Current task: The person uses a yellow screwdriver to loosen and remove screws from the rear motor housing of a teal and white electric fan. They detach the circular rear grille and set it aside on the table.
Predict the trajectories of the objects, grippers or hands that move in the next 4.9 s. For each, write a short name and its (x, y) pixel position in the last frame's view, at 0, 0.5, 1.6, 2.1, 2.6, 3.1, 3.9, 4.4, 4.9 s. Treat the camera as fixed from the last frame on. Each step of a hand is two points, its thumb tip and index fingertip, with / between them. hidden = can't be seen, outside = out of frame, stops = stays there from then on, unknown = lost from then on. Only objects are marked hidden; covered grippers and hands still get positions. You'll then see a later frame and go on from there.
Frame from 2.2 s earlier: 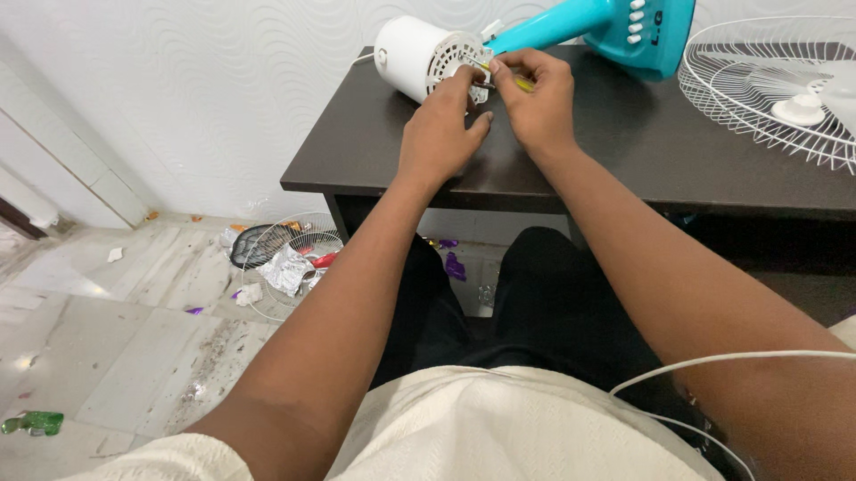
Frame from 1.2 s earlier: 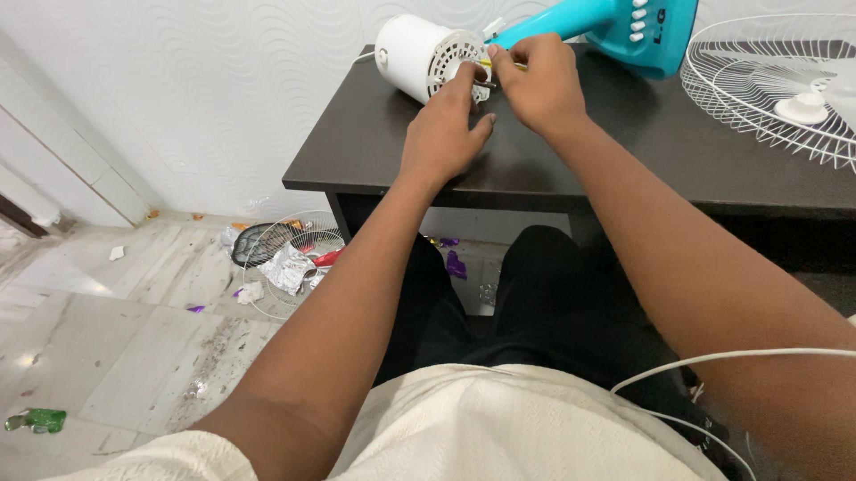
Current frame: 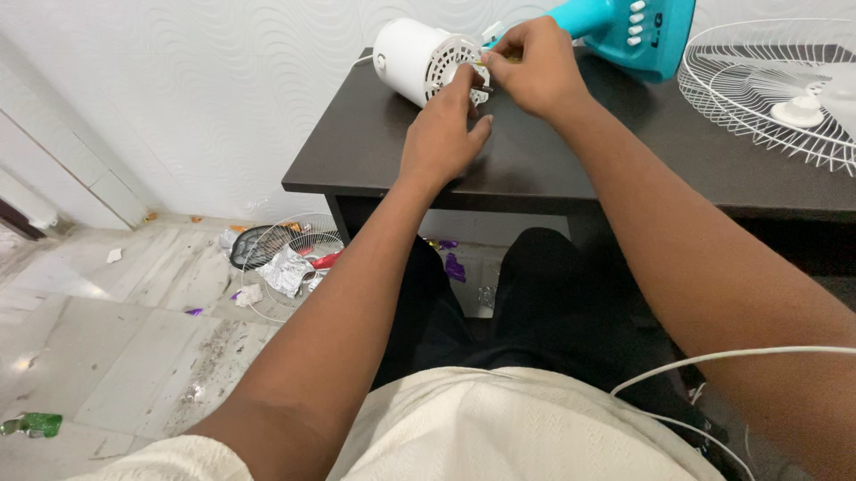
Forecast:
yellow screwdriver: (506, 60) (509, 58) (505, 54) (485, 24) (481, 17) (472, 15) (488, 37) (477, 38) (501, 42)
left hand: (488, 121)/(476, 84) (490, 119)/(476, 82) (488, 120)/(475, 87) (487, 120)/(474, 85) (486, 119)/(473, 85) (484, 119)/(472, 86) (442, 84)/(430, 53) (454, 108)/(433, 42) (457, 96)/(451, 46)
right hand: (484, 55)/(494, 53) (482, 60)/(492, 50) (489, 72)/(495, 44) (507, 2)/(515, 6) outside/(504, 0) outside (461, 68)/(481, 67) (465, 58)/(481, 57) (472, 56)/(487, 66)

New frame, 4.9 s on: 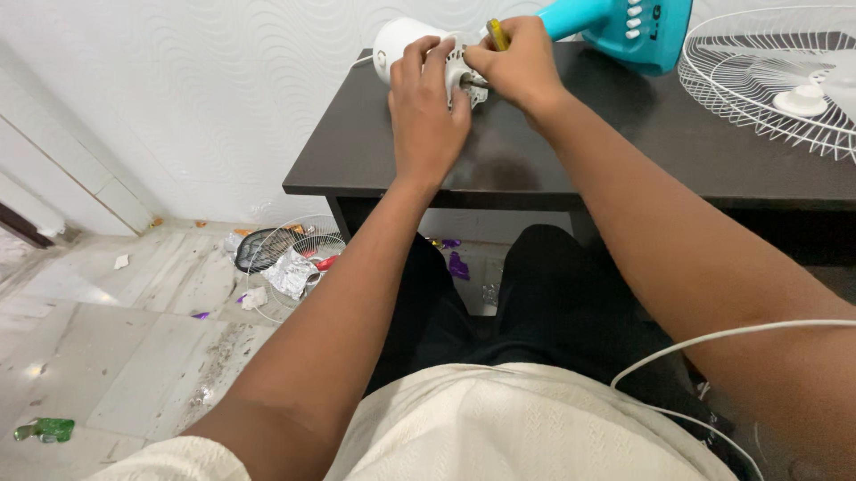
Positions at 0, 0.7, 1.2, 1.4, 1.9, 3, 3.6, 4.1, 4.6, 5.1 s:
yellow screwdriver: (498, 36) (615, 71) (634, 61) (621, 77) (632, 137) (632, 137) (549, 93) (500, 113) (495, 103) (495, 101)
left hand: (455, 91)/(447, 42) (562, 95)/(569, 61) (591, 126)/(593, 95) (588, 131)/(595, 92) (579, 133)/(584, 101) (580, 129)/(582, 99) (535, 46)/(533, 37) (443, 68)/(419, 33) (444, 74)/(432, 74) (445, 77)/(434, 75)
right hand: (469, 51)/(484, 60) (584, 67)/(576, 67) (598, 52)/(597, 58) (600, 45)/(599, 46) (748, 69)/(755, 59) (747, 78)/(750, 66) (551, 97)/(541, 102) (495, 118)/(500, 116) (492, 93)/(494, 110) (493, 93)/(497, 105)

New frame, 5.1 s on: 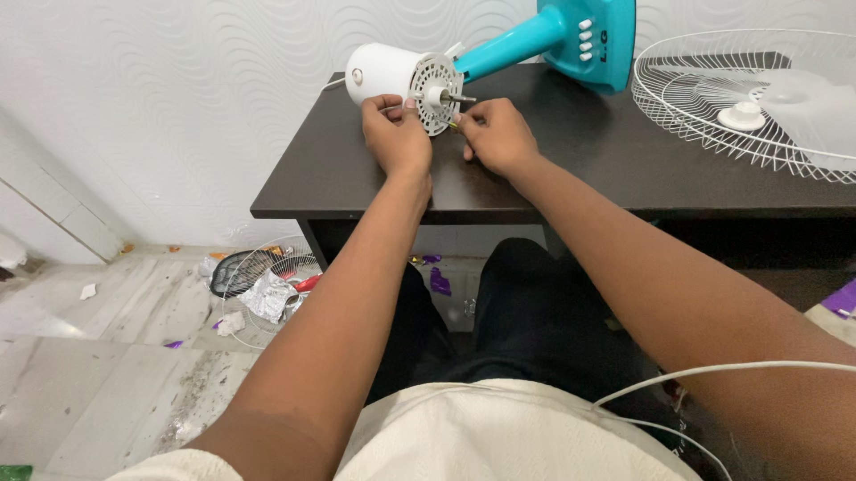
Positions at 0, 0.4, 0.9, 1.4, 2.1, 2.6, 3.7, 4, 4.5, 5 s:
left hand: (410, 104)/(400, 103) (410, 104)/(398, 103) (418, 121)/(374, 56) (427, 146)/(414, 54) (427, 148)/(410, 57) stops

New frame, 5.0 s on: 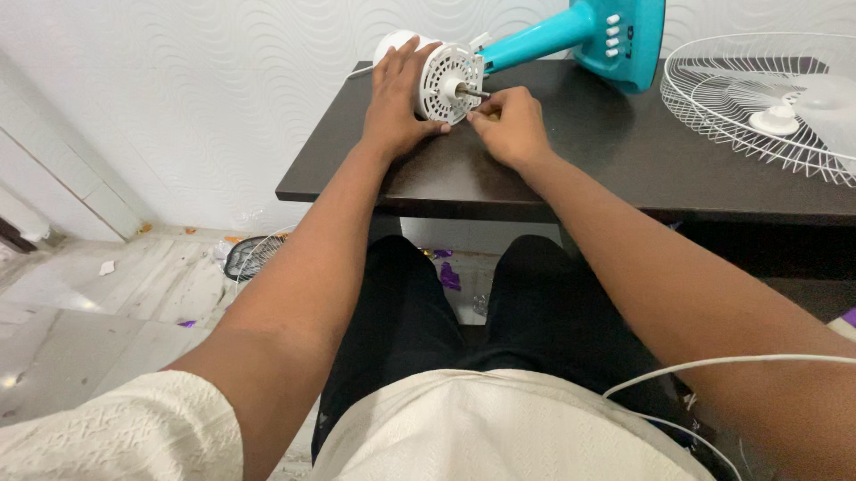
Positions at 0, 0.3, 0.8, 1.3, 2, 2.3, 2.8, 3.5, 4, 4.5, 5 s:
left hand: (446, 139)/(435, 46) (444, 138)/(436, 45) (444, 138)/(435, 46) (445, 138)/(436, 46) (444, 139)/(435, 47) (443, 137)/(434, 46) (438, 92)/(405, 66) (483, 102)/(475, 120) (482, 108)/(478, 126) (490, 108)/(478, 131) (487, 112)/(484, 125)
right hand: (470, 114)/(479, 115) (475, 122)/(481, 109) (475, 110)/(484, 117) (477, 110)/(486, 116) (477, 108)/(486, 115) (474, 119)/(477, 106) (474, 111)/(483, 107) (494, 94)/(496, 91) (499, 110)/(501, 135) (492, 129)/(501, 132) (501, 126)/(499, 130)

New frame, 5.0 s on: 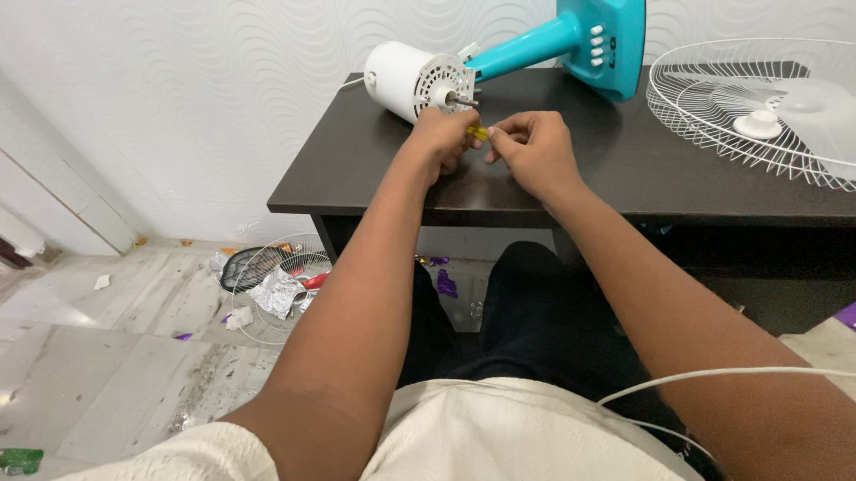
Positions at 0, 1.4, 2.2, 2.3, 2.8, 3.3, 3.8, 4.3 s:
left hand: (476, 119)/(474, 132) (472, 117)/(473, 133) (483, 107)/(484, 118) (483, 110)/(484, 118) (482, 113)/(488, 120) (481, 113)/(487, 119) stops
right hand: (491, 132)/(489, 136) (487, 137)/(491, 122) (493, 124)/(492, 113) (495, 125)/(495, 114) (496, 126)/(496, 113) (497, 124)/(496, 113) (494, 126)/(492, 108) (498, 116)/(500, 118)

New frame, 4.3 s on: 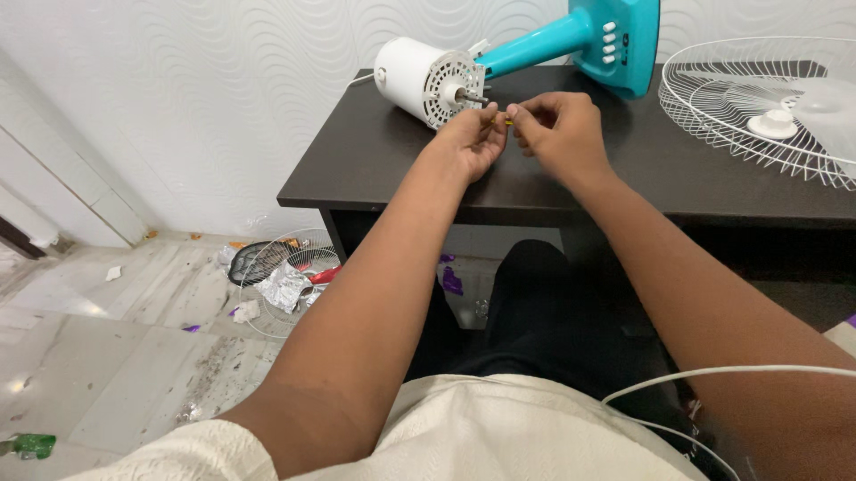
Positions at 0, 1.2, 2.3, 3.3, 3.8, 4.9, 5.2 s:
left hand: (493, 104)/(495, 112) (497, 108)/(497, 131) stops
right hand: (512, 113)/(513, 114) (507, 120)/(508, 110) (507, 129)/(509, 115) (510, 130)/(512, 123) (511, 126)/(511, 121) (507, 129)/(510, 121) (506, 132)/(506, 114)

